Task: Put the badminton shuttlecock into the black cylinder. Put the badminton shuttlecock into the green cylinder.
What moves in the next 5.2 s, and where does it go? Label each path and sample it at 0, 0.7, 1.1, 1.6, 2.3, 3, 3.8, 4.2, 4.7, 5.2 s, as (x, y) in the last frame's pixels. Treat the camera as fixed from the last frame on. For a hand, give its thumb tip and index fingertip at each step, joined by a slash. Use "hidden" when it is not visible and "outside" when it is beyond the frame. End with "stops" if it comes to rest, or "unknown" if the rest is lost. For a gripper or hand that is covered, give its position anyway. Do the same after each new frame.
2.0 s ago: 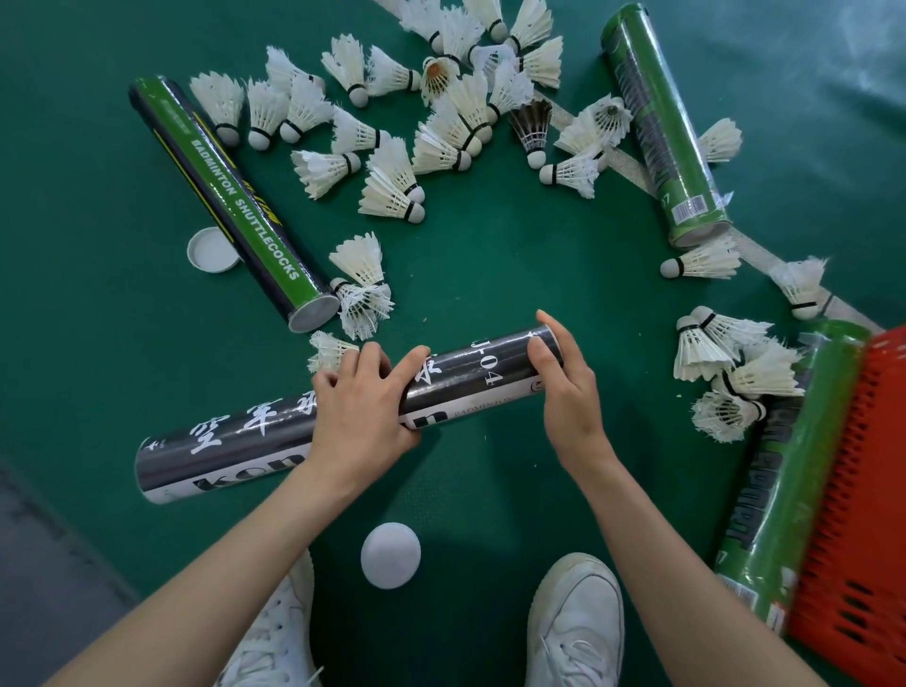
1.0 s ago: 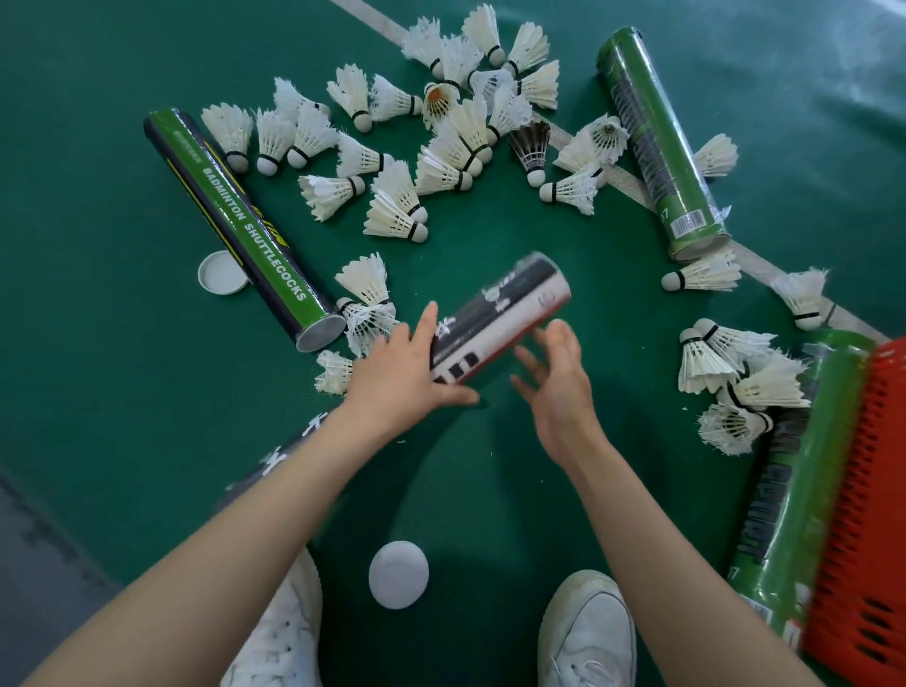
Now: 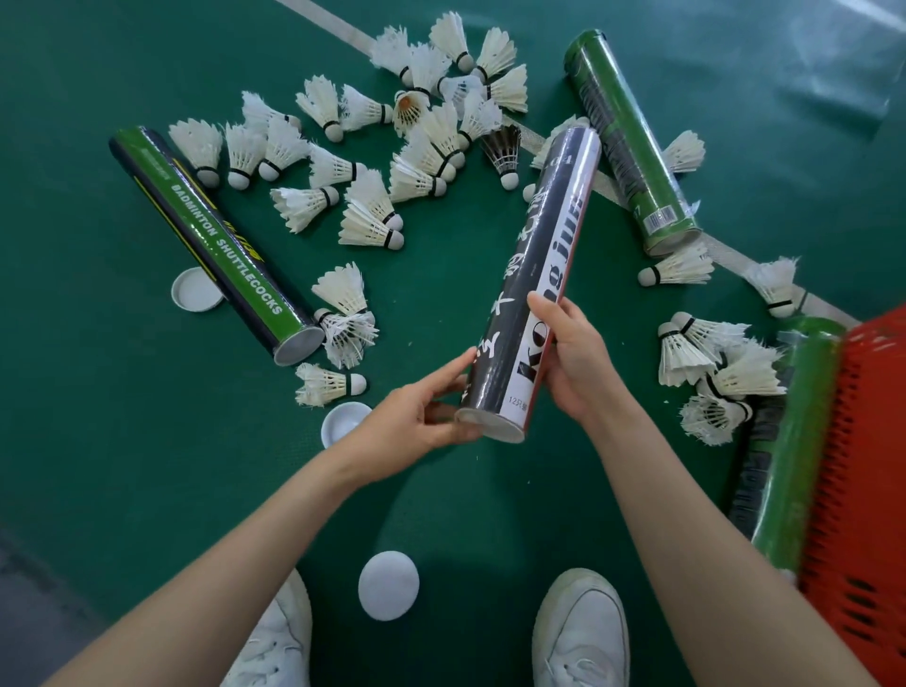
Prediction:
black, white and red shuttlecock tube: (532, 283) (549, 396) (556, 401) (563, 408) (580, 417) stops
green 007 shuttlecock tube: (783, 456) (783, 456) (783, 456) (783, 456) (783, 456) (788, 431) (590, 284) (554, 336) (462, 342) (461, 364)
white tube lid: (388, 585) (388, 585) (388, 585) (388, 585) (544, 405) (628, 422) (527, 317) (520, 373) (505, 356) (489, 372)
left hand: (480, 435)/(483, 349) (489, 495)/(499, 445) (409, 563)/(415, 529) (427, 539)/(404, 489) (553, 414)/(517, 372) (612, 435)/(616, 370) (549, 325)/(523, 286) (540, 404)/(523, 329) (470, 402)/(426, 330) (430, 453)/(421, 348)
right hand: (523, 301)/(521, 297) (515, 426)/(573, 393) (508, 440)/(541, 396) (526, 441)/(572, 394) (655, 407)/(681, 385) (741, 417)/(847, 382) (551, 298)/(647, 271) (514, 351)/(587, 312) (511, 342)/(524, 352) (529, 279)/(545, 286)

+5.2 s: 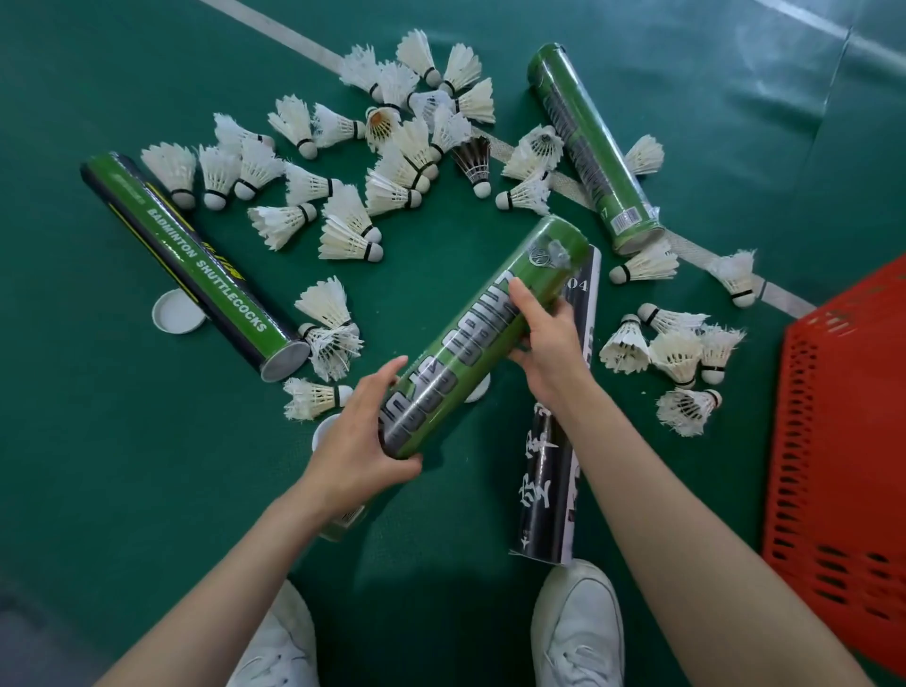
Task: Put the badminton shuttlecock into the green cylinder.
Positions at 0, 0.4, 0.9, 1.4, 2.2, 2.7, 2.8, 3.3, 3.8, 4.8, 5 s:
green 007 shuttlecock tube: (450, 368) (399, 409) (418, 424) (379, 432) (372, 416) (400, 431) (402, 431) (392, 443) (401, 432) (396, 426) (394, 432)
white shuttlecock: (675, 357) (675, 357) (675, 357) (675, 357) (675, 357) (675, 357) (655, 360) (651, 321) hidden hidden hidden
white shuttlecock: (672, 320) (672, 320) (672, 320) (672, 320) (672, 320) (672, 320) (672, 320) (672, 320) (672, 320) (640, 294) (595, 315)
left hand: (426, 456)/(411, 355) (478, 402)/(475, 304) (481, 444)/(507, 352) (453, 446)/(479, 353) (428, 445)/(444, 353) (471, 466)/(505, 365) (474, 467)/(507, 365) (466, 468)/(482, 364) (475, 452)/(479, 345) (489, 417)/(486, 319) (485, 422)/(480, 321)
right hand: (510, 283)/(525, 289) (499, 327)/(561, 307) (635, 355)/(635, 337) (635, 330)/(630, 331) (578, 336)/(535, 313) (662, 377)/(655, 332) (667, 393)/(648, 347) (663, 328)/(663, 332) (604, 338)/(549, 322) (652, 303)/(652, 295) (616, 325)/(612, 324)

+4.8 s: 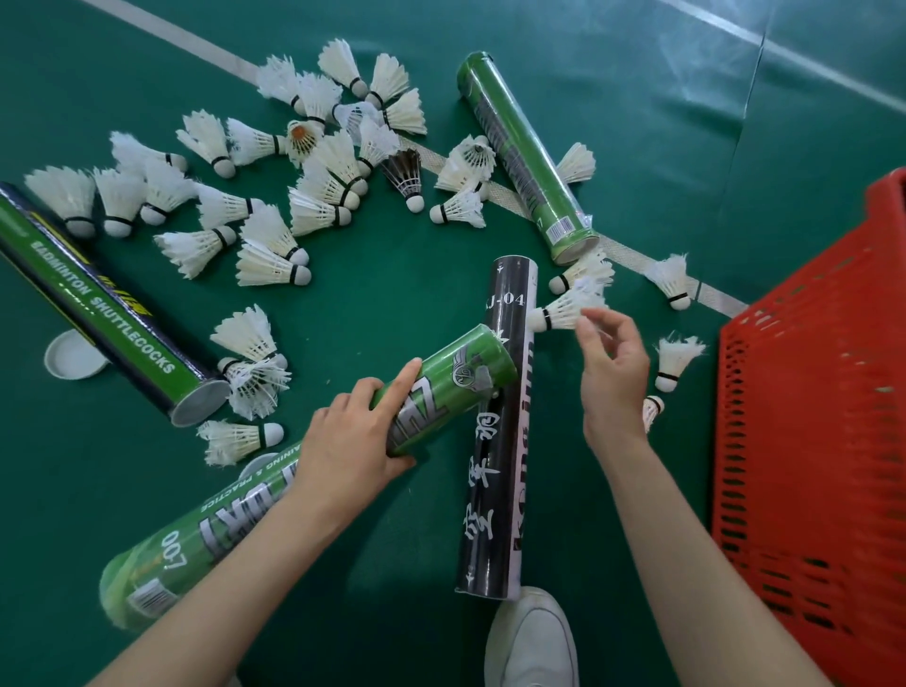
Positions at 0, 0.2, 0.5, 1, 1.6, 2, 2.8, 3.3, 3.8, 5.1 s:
green 007 shuttlecock tube: (311, 475) (306, 482) (314, 477) (318, 448) (345, 419) (326, 449) (355, 482) (390, 500) (361, 495) (356, 328)
white shuttlecock: (569, 309) (523, 336) (520, 347) (498, 310) hidden hidden hidden hidden hidden hidden
white shuttlecock: (583, 271) (583, 271) (583, 271) (583, 271) (570, 274) (579, 304) (572, 365) hidden hidden hidden
white shuttlecock: (651, 411) (651, 411) (651, 411) (651, 411) (651, 411) (651, 411) (651, 411) (631, 415) (629, 377) hidden
left hand: (421, 450)/(409, 347) (415, 457)/(400, 351) (413, 475)/(407, 363) (422, 425)/(407, 322) (449, 400)/(442, 299) (436, 419)/(422, 321) (450, 497)/(460, 380) (495, 488)/(507, 385) (469, 477)/(469, 372) (459, 341)/(477, 237)
right hand: (579, 319)/(579, 312) (542, 347)/(538, 346) (544, 334)/(516, 320) (557, 280)/(566, 262) (568, 277)/(576, 274) (594, 302)/(600, 299) (601, 357)/(566, 334) (626, 402)/(640, 386) (627, 379)/(636, 359) (578, 200)/(542, 215)

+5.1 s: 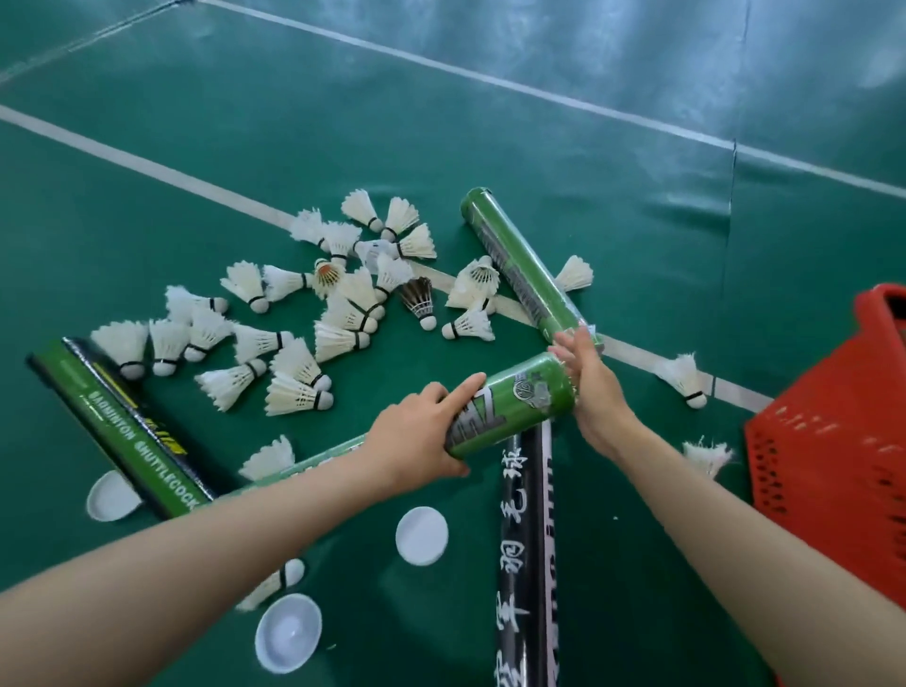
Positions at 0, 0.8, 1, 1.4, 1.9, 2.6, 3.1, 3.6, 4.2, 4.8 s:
green 007 shuttlecock tube: (371, 460) (444, 392) (439, 380) (381, 380) (329, 400) (382, 420) (391, 425) (340, 409) (296, 425) (286, 428)
white shuttlecock: (684, 380) (660, 361) (647, 357) (578, 283) (508, 308) hidden hidden hidden hidden hidden
white shuttlecock: (706, 459) (706, 459) (706, 459) (706, 459) (706, 459) (662, 407) (629, 368) (486, 279) hidden hidden
white shuttlecock: (470, 324) (470, 324) (470, 324) (470, 324) (470, 324) (470, 324) (470, 324) (468, 322) (466, 319) (438, 282)
left hand: (470, 466)/(480, 366) (530, 408)/(546, 326) (526, 401)/(538, 318) (473, 378)/(483, 285) (420, 410)/(429, 317) (482, 431)/(501, 344) (489, 432)/(504, 343) (427, 391)/(410, 297) (374, 390)/(346, 308) (367, 403)/(342, 317)
right hand: (571, 326)/(541, 334) (667, 380)/(655, 372) (659, 361)/(655, 363) (592, 297)/(589, 297) (525, 293)/(494, 299) (646, 415)/(673, 389) (624, 365)/(630, 344) (506, 273)/(483, 275) (458, 323)/(480, 304) (445, 275)/(440, 254)

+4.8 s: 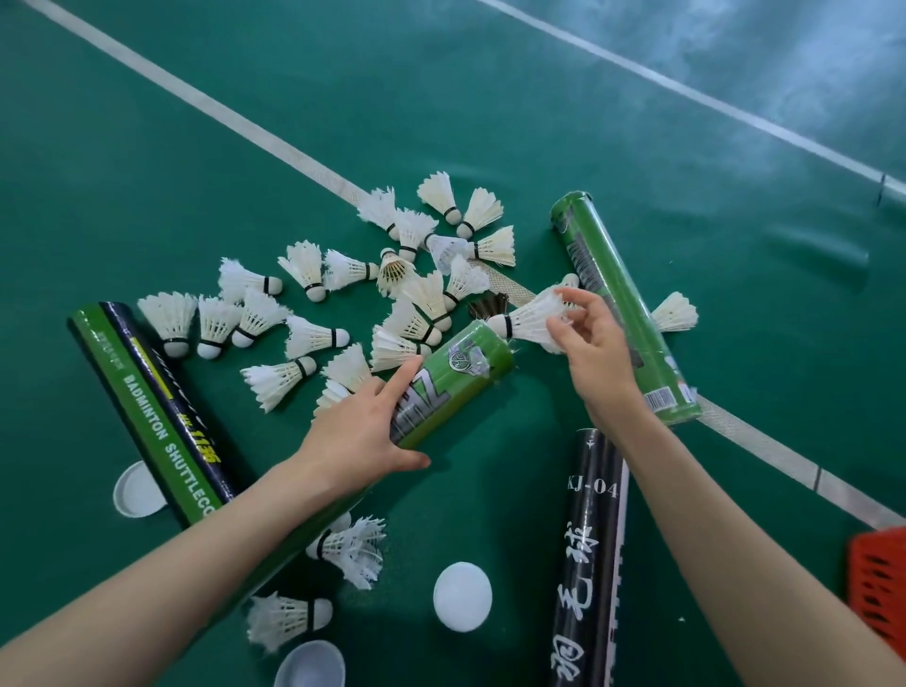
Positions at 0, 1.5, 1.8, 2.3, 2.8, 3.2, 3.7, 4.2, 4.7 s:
green 007 shuttlecock tube: (343, 475) (343, 470) (340, 470) (347, 479) (335, 469) (342, 475) (378, 476) (357, 493) (351, 459)
white shuttlecock: (535, 320) (548, 334) (547, 335) (521, 358) hidden hidden hidden hidden hidden
white shuttlecock: (547, 319) (547, 319) (547, 319) (547, 319) (547, 319) (553, 313) (548, 342) hidden hidden
left hand: (436, 457)/(420, 348) (442, 474)/(437, 349) (446, 475)/(447, 352) (438, 479)/(431, 362) (421, 448)/(404, 342) (429, 454)/(410, 347) (463, 480)/(457, 359) (449, 477)/(438, 362) (438, 441)/(426, 337)
right hand: (549, 317)/(549, 292) (568, 336)/(555, 306) (555, 332)/(536, 309) (533, 345)/(488, 338) (561, 350)/(531, 301) (549, 329)/(555, 332) (558, 339)/(548, 349) (532, 334)/(484, 335) (556, 318)/(585, 280)

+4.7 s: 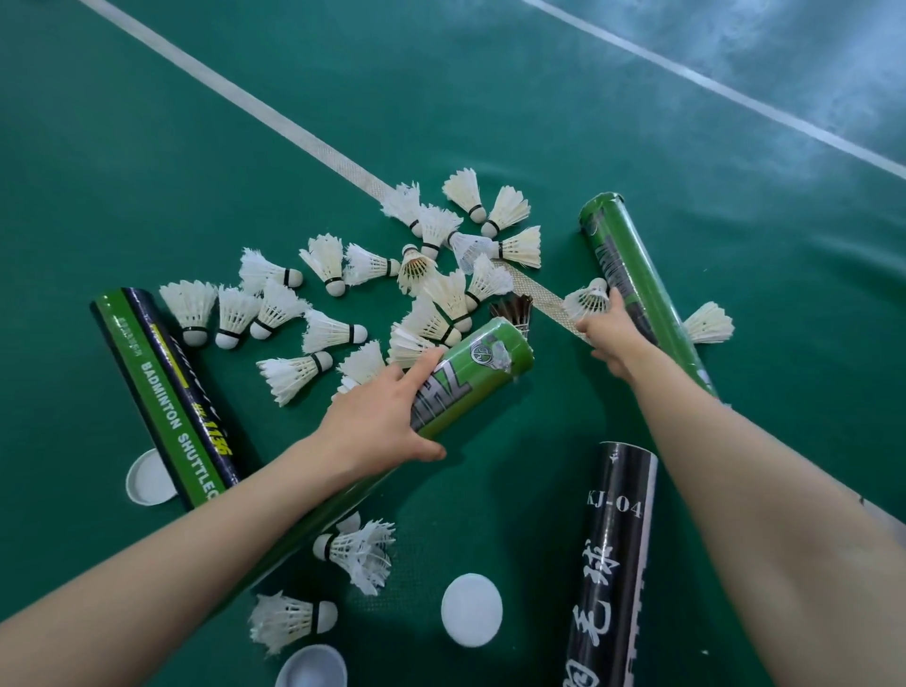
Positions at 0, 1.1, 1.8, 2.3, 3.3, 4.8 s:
green 007 shuttlecock tube: (361, 460) (344, 465) (339, 531) (319, 509) (310, 515) (305, 533)
white shuttlecock: (587, 300) (569, 344) (522, 381) (476, 362) hidden hidden
black-feathered shuttlecock: (512, 313) (512, 313) (512, 313) (512, 313) (522, 349) hidden
left hand: (451, 447)/(443, 337) (437, 467)/(448, 348) (438, 528)/(426, 399) (415, 507)/(398, 386) (409, 474)/(383, 364) (405, 506)/(385, 387)
right hand: (579, 324)/(611, 286) (594, 356)/(594, 340) (549, 357)/(522, 347) (482, 339)/(462, 343) (523, 346)/(526, 316) (495, 345)/(470, 341)

